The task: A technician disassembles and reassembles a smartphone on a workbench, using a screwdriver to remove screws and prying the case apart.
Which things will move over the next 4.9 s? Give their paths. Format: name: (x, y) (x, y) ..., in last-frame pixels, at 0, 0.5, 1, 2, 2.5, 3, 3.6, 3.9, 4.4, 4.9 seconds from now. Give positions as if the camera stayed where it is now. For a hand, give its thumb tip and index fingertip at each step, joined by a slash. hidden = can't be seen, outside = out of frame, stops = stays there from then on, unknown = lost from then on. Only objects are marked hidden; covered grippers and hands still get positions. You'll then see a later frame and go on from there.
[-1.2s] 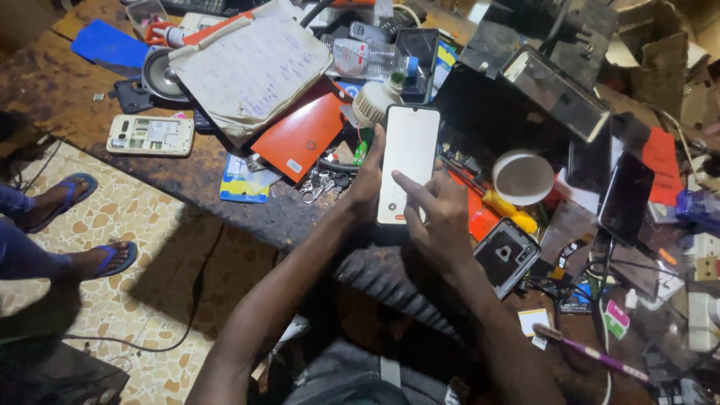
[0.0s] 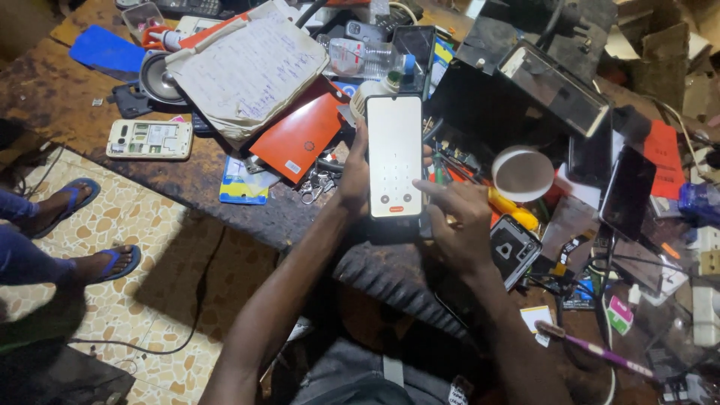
black smartphone without back cover: (395, 156) (398, 159) (407, 163) (395, 154) (410, 167) (412, 168) (411, 168) (421, 159) (389, 132) (368, 131)
left hand: (368, 126)/(417, 128) (372, 124)/(420, 130) (377, 129)/(427, 138) (367, 120)/(419, 127) (382, 121)/(422, 124) (386, 130)/(429, 144) (379, 130)/(427, 128) (403, 145)/(410, 120) (384, 148)/(410, 134) (341, 137)/(416, 107)
right hand: (430, 205)/(417, 183) (428, 207)/(411, 185) (416, 200)/(395, 175) (425, 193)/(425, 180) (414, 208)/(407, 175) (409, 221)/(410, 175) (411, 224)/(410, 176) (425, 217)/(421, 168) (461, 192)/(440, 159) (478, 175)/(462, 157)

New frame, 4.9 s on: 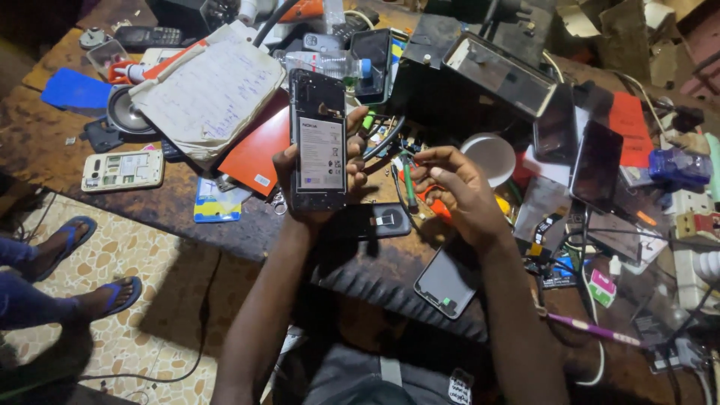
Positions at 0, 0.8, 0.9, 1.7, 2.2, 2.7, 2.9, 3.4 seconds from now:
black smartphone without back cover: (318, 141) (316, 139) (295, 134) (351, 144) (404, 166) (418, 185) stops
left hand: (290, 150)/(364, 112) (330, 159)/(341, 115) (325, 179)/(326, 120) (354, 161)/(378, 119) (430, 199)/(401, 143) (430, 208)/(418, 161) (433, 211)/(419, 162) (434, 217)/(405, 154)
right hand: (435, 170)/(419, 154) (414, 182)/(412, 176) (448, 162)/(445, 159) (415, 182)/(418, 170) (442, 155)/(434, 157) (440, 164)/(434, 184) (440, 165)/(437, 184) (448, 168)/(441, 180)

